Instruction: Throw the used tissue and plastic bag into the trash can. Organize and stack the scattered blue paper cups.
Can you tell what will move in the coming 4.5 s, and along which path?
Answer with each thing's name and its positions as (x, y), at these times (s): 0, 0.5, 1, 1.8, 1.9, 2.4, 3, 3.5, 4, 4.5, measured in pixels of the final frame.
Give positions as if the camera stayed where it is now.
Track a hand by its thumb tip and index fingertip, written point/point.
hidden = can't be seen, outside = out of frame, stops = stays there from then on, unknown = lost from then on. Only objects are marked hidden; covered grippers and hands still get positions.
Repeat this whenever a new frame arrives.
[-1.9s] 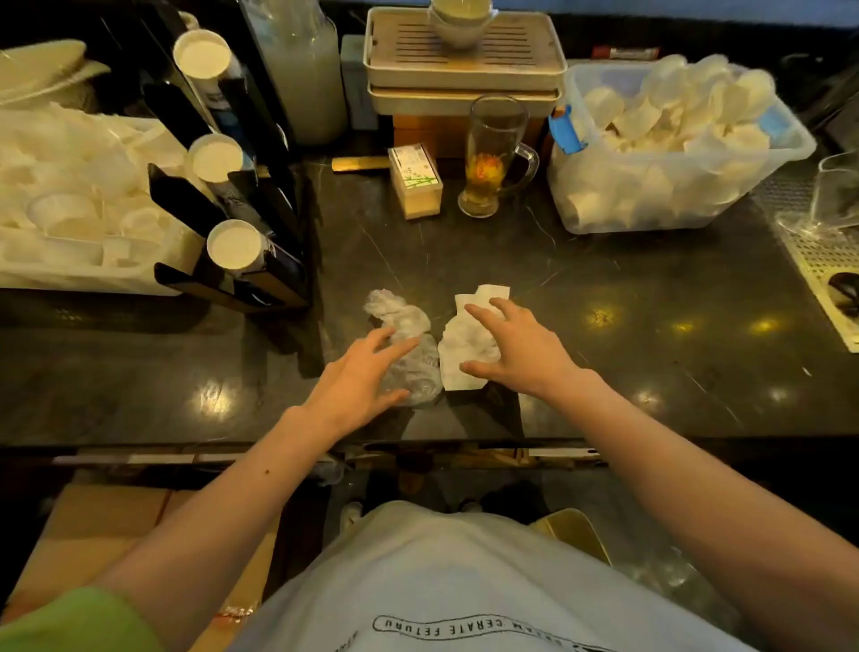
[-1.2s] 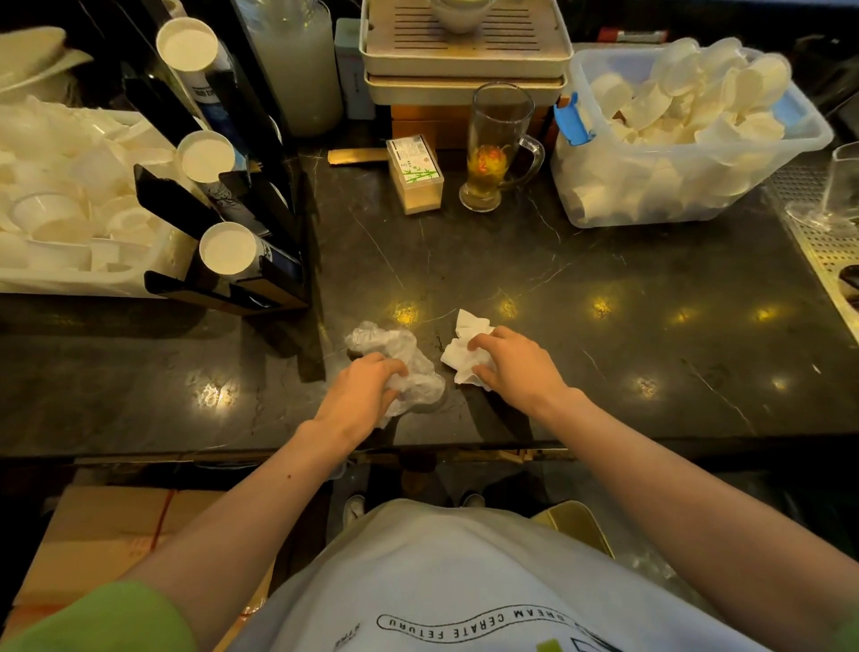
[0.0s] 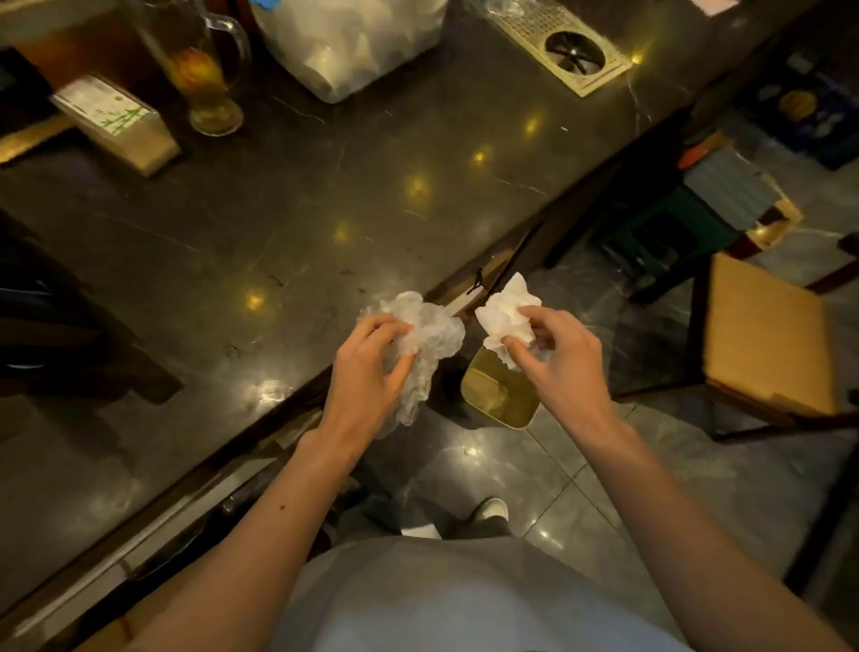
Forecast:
crumpled clear plastic bag: (419, 347) (566, 411) (535, 383) (490, 390) (490, 393) (480, 394) (485, 388) stops
used white tissue: (507, 316) (627, 385) (585, 383) (516, 400) (509, 402) (497, 400) stops
left hand: (418, 350)/(416, 330) (581, 395)/(576, 361) (545, 362)/(542, 347) (499, 374)/(495, 369) (500, 376)/(497, 371) (486, 379)/(483, 371) (487, 385)/(484, 373) (511, 375)/(508, 367) (547, 362)/(539, 355) (645, 300)/(633, 286)
right hand: (509, 340)/(521, 308) (652, 410)/(658, 384) (600, 389)/(607, 376) (528, 390)/(534, 386) (523, 392)/(529, 387) (514, 396)/(513, 387) (506, 396)/(508, 387) (528, 383)/(528, 373) (572, 367)/(573, 358) (676, 321)/(681, 311)

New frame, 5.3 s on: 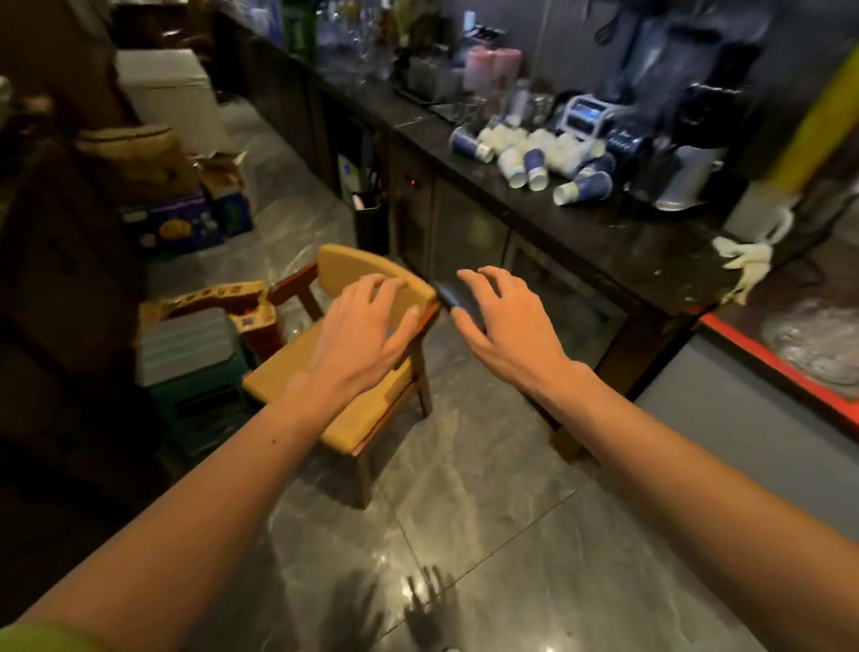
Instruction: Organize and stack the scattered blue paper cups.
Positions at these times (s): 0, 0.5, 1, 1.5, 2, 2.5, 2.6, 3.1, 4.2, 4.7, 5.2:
blue paper cup: (584, 190) (584, 190) (584, 190) (584, 190) (584, 190) (582, 190) (581, 191) (577, 172) (541, 160) (542, 163) (550, 158)
blue paper cup: (536, 168) (536, 168) (536, 168) (536, 168) (536, 168) (536, 168) (536, 168) (536, 168) (534, 163) (548, 154) (593, 93)
left hand: (415, 312)/(399, 288) (532, 231)/(520, 215) (546, 170)/(539, 163) (565, 157)/(560, 153) (578, 166)/(571, 170) (578, 180)/(574, 187) (577, 184)/(574, 190) (567, 176)/(572, 167) (540, 170)/(538, 151) (541, 172)/(539, 154) (549, 165)/(548, 149)
right hand: (458, 310)/(467, 276) (573, 231)/(582, 206) (571, 175)/(582, 159) (585, 160)/(596, 155) (595, 178)/(602, 187) (594, 183)/(593, 194) (593, 183)/(592, 193) (583, 173)/(592, 170) (539, 156)/(550, 164) (548, 151)/(560, 156) (583, 106)/(600, 93)

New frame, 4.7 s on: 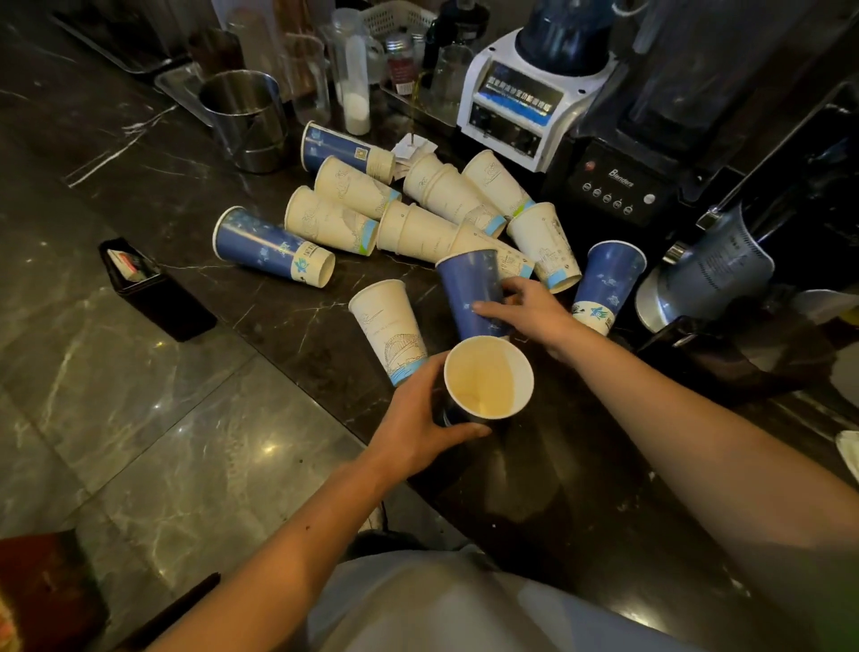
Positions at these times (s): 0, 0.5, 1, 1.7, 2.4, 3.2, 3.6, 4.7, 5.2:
blue paper cup: (481, 390) (496, 364) (485, 370) (440, 386) (432, 377) (417, 384) (412, 394) (88, 180) (115, 186)
blue paper cup: (474, 293) (623, 232) (500, 333) (451, 351) (444, 339) (421, 370) (417, 374) hidden hidden
blue paper cup: (607, 285) (607, 285) (607, 285) (612, 276) (593, 282) (427, 335) (420, 344) (37, 98) (90, 126)
blue paper cup: (272, 247) (272, 247) (272, 247) (272, 247) (272, 247) (272, 247) (272, 247) (272, 247) (248, 239)
left hand: (484, 428)/(463, 353) (499, 396)/(481, 328) (494, 389)/(475, 318) (455, 404)/(426, 330) (444, 394)/(420, 321) (434, 408)/(407, 320) (419, 393)/(389, 313) (66, 147)/(25, 70) (109, 153)/(83, 108)
right hand: (475, 305)/(499, 281) (596, 282)/(646, 221) (530, 365)/(529, 301) (563, 292)/(616, 269) (541, 307)/(615, 273) (444, 374)/(459, 285) (445, 354)/(438, 306) (118, 112)/(136, 72) (213, 258)/(234, 196)

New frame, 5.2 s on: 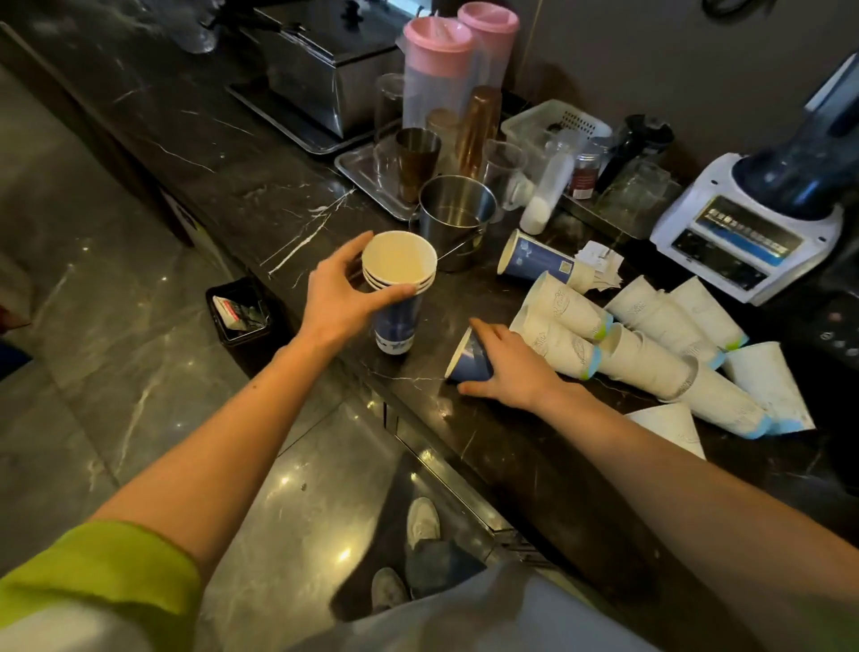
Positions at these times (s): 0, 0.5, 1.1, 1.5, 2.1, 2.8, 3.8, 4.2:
blue paper cup: (396, 317) (416, 299) (430, 293) stops
blue paper cup: (399, 263) (426, 247) hidden hidden hidden hidden hidden hidden
blue paper cup: (476, 359) (522, 251) (449, 213) (439, 239) (441, 247) (443, 240) hidden hidden
blue paper cup: (544, 262) (544, 262) (544, 262) (544, 262) (525, 249) (508, 248) (457, 211) (442, 236)
left hand: (413, 292)/(371, 235) (434, 276)/(403, 227) (437, 264)/(426, 210) (431, 254)/(431, 204) (432, 261)/(429, 211) (432, 257)/(431, 206) (429, 258)/(425, 212) (427, 247)/(420, 198)
right hand: (459, 387)/(472, 316) (521, 243)/(553, 188) (449, 227)/(474, 175) (466, 237)/(474, 215) (518, 269)/(534, 221) (493, 242)/(522, 208) (445, 240)/(478, 180) (447, 249)/(468, 205)

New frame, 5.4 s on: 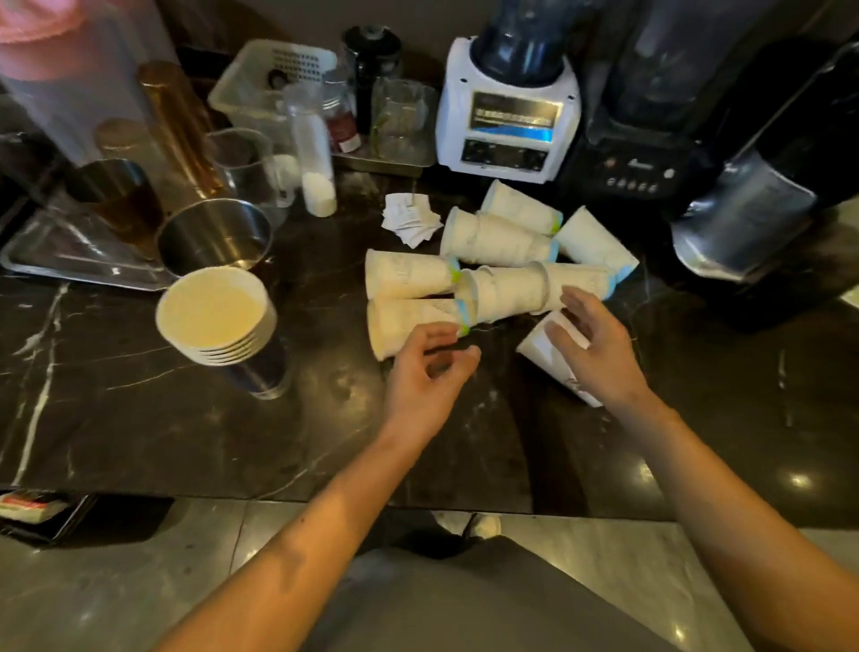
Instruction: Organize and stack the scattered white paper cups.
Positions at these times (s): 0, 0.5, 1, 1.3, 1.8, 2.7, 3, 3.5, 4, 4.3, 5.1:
white paper cup: (557, 356) (566, 360) (497, 340) (414, 362) (372, 367) (394, 388) (383, 389) (374, 382) (378, 383) (381, 382) (385, 389)
white paper cup: (409, 324) (409, 324) (409, 324) (410, 312) (405, 309) (398, 340) (392, 357) (389, 359) (394, 358) (377, 368) hidden
white paper cup: (411, 274) (411, 274) (411, 274) (411, 274) (411, 274) (411, 274) (411, 274) (392, 275) (414, 211) (410, 319) (397, 362)
left hand: (490, 350)/(474, 331) (564, 350)/(518, 350) (495, 365)/(452, 322) (430, 397)/(381, 339) (396, 406)/(340, 351) (413, 399)/(369, 336) (408, 397)/(344, 325) (405, 388)/(349, 316) (410, 388)/(356, 323) (415, 393)/(356, 323) (411, 388)/(370, 330)
right hand: (558, 323)/(574, 290) (581, 348)/(573, 339) (519, 355)/(506, 324) (428, 338)/(418, 296) (411, 328)/(414, 269) (418, 373)/(406, 306) (435, 360)/(416, 304) (398, 307)/(391, 238) (414, 255)/(432, 178) (418, 367)/(406, 281) (485, 328)/(482, 260)

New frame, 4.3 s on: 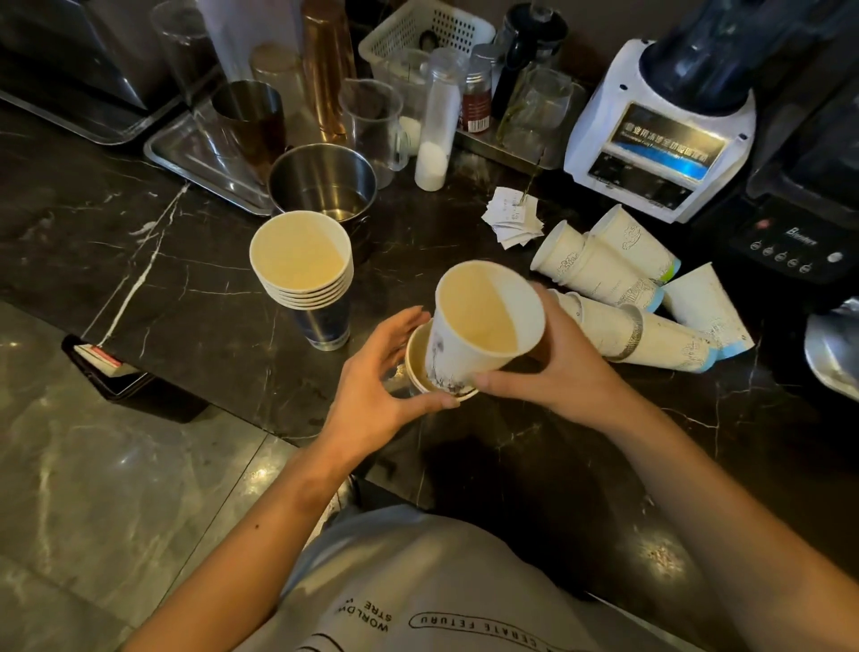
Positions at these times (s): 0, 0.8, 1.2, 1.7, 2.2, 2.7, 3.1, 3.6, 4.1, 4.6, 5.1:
white paper cup: (427, 379) (427, 387) (431, 385) (435, 386) (439, 390) (437, 390) (440, 388) (457, 395) stops
white paper cup: (478, 327) (449, 363) (451, 362) (448, 374) hidden hidden hidden hidden hidden hidden hidden
white paper cup: (569, 312) (557, 320) (558, 295) (515, 281) (455, 364) (456, 365) (456, 363) hidden hidden hidden hidden
white paper cup: (607, 329) (607, 329) (607, 329) (607, 329) (607, 329) (559, 351) (585, 269) (466, 366) (467, 364) (464, 366) (464, 379)
white paper cup: (674, 344) (674, 344) (674, 344) (674, 344) (674, 344) (674, 344) (674, 344) (674, 344) (683, 444) (626, 398) (537, 298)
left hand: (456, 402)/(422, 310) (454, 395)/(433, 322) (457, 400)/(426, 316) (459, 401)/(425, 317) (463, 407)/(423, 308) (466, 401)/(444, 313) (468, 402)/(443, 313) (479, 416)/(445, 304) (474, 409)/(450, 313) (473, 409)/(446, 316) (473, 413)/(430, 300)
right hand: (470, 380)/(487, 286) (549, 357)/(570, 286) (542, 329)/(576, 263) (511, 346)/(553, 229) (485, 407)/(478, 308) (556, 387)/(564, 311) (571, 321)/(621, 226) (505, 419)/(507, 318) (648, 478)/(634, 399) (647, 371)/(628, 349) (580, 267)/(582, 230)

